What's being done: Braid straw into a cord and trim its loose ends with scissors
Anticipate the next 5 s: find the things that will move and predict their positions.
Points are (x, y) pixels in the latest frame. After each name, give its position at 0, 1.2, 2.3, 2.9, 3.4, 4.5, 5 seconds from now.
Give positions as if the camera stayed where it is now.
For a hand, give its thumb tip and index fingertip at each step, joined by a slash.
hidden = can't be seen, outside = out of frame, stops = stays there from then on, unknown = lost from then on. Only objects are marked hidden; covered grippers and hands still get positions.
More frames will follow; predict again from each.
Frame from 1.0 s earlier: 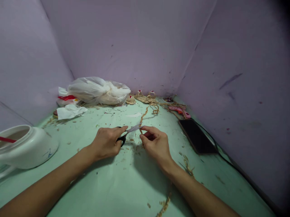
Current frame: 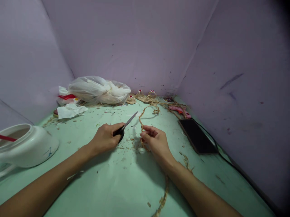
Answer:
black-handled scissors: (125, 126) (127, 127) (130, 132) (130, 133) (130, 130) (128, 127) (131, 132)
braided straw cord: (142, 133) (143, 132) (140, 134) (140, 134) (136, 137) (143, 136) (141, 140)
left hand: (119, 134)/(127, 128) (118, 136)/(126, 125) (121, 141)/(129, 126) (120, 141)/(131, 131) (138, 142)/(133, 131) (126, 140)/(128, 129) (122, 141)/(130, 127)
right hand: (141, 133)/(141, 128) (142, 135)/(139, 126) (139, 135)/(138, 130) (139, 135)/(137, 134) (134, 138)/(134, 132) (141, 129)/(141, 127) (138, 135)/(136, 132)

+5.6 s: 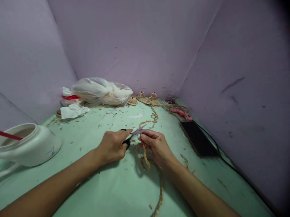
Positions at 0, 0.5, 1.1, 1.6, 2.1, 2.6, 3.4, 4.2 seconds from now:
black-handled scissors: (133, 134) (127, 125) (133, 134) (136, 137) (135, 139) (137, 136) (138, 143) (136, 138)
braided straw cord: (143, 142) (141, 141) (138, 141) (140, 142) (140, 139) (142, 140) (148, 131) (149, 133)
left hand: (122, 143)/(134, 132) (129, 136)/(130, 129) (141, 147)/(136, 137) (143, 151)/(138, 140) (141, 150)/(137, 141) (132, 148)/(135, 136) (131, 153)/(136, 141) (131, 150)/(133, 135)
right hand: (140, 136)/(138, 136) (138, 135)/(138, 129) (139, 135)/(140, 129) (142, 132)/(143, 129) (151, 124)/(150, 123) (150, 125)/(152, 128) (154, 125)/(155, 126) (148, 130)/(150, 132)

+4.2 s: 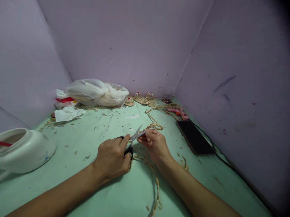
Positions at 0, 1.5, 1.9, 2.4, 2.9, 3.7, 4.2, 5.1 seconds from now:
black-handled scissors: (132, 139) (124, 135) (128, 132) (128, 135) (128, 135) (129, 135) (123, 129) (110, 118)
braided straw cord: (144, 133) (128, 141) (140, 139) (141, 139) (140, 140) (140, 139) (140, 138) (120, 144)
left hand: (127, 151)/(129, 136) (133, 144)/(131, 137) (124, 145)/(127, 133) (120, 144)/(126, 132) (119, 143)/(126, 132) (121, 144)/(126, 133) (120, 139)/(124, 130) (114, 129)/(116, 120)
right hand: (143, 130)/(146, 133) (131, 140)/(130, 135) (138, 135)/(136, 130) (139, 136)/(135, 133) (139, 135)/(135, 131) (138, 134)/(137, 133) (138, 134)/(137, 131) (121, 155)/(119, 150)

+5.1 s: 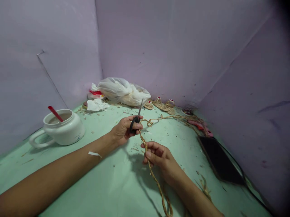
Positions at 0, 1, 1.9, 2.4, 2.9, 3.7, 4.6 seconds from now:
black-handled scissors: (138, 116) (148, 125) (144, 121) (149, 135) (148, 137) (147, 139) (150, 135)
braided straw cord: (144, 142) (146, 148) (147, 143) (165, 136) (159, 137) stops
left hand: (142, 127)/(142, 119) (149, 136)/(147, 127) (154, 129)/(146, 122) (139, 141)/(148, 133) (139, 142)/(147, 133) (137, 142)/(147, 138) (142, 142)/(149, 129)
right hand: (146, 153)/(142, 148) (146, 152)/(143, 153) (146, 147)/(145, 147) (161, 137)/(160, 134) (158, 141)/(158, 136) (159, 141)/(160, 138) (160, 138)/(158, 134)

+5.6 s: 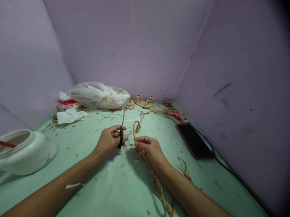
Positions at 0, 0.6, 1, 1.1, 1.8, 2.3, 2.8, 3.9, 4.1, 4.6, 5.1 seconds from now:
black-handled scissors: (122, 128) (130, 135) (134, 142) (134, 142) (127, 134) (126, 135) (123, 135) (126, 130) (125, 130) (126, 132) (127, 133)
braided straw cord: (135, 141) (133, 142) (141, 140) (143, 134) (135, 104) (132, 113) (136, 123) (140, 129) (139, 128) (129, 134) (131, 143)
left hand: (129, 137)/(126, 130) (133, 147)/(132, 137) (131, 151)/(136, 144) (131, 152)/(136, 145) (125, 144)/(128, 135) (127, 143)/(129, 136) (127, 141)/(123, 136) (129, 136)/(127, 130) (129, 137)/(127, 131) (128, 141)/(127, 132) (132, 144)/(128, 133)
right hand: (134, 144)/(136, 142) (132, 149)/(133, 135) (153, 119)/(150, 120) (157, 109)/(155, 109) outside (163, 82)/(158, 90) (161, 155)/(156, 159) (151, 133)/(150, 139) (148, 129)/(150, 134) (150, 131)/(154, 126) (132, 140)/(131, 145)

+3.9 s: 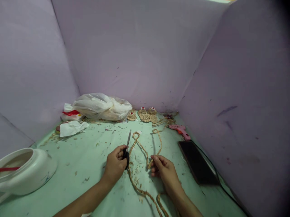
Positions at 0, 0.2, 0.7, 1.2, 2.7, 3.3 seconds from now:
black-handled scissors: (127, 148) (126, 149) (127, 152) (128, 155) stops
braided straw cord: (141, 148) (141, 148) (130, 154) (132, 166) (137, 164) (138, 164)
left hand: (130, 156)/(128, 148) (129, 158)/(128, 149) (129, 162)/(128, 151) (133, 168)/(129, 154) (132, 167)/(128, 155) (133, 167)/(130, 157)
right hand: (152, 155)/(151, 160) (150, 150)/(151, 154) (151, 152)/(156, 146) (133, 164)/(132, 168) (134, 167)/(135, 163) (135, 166)/(136, 162)

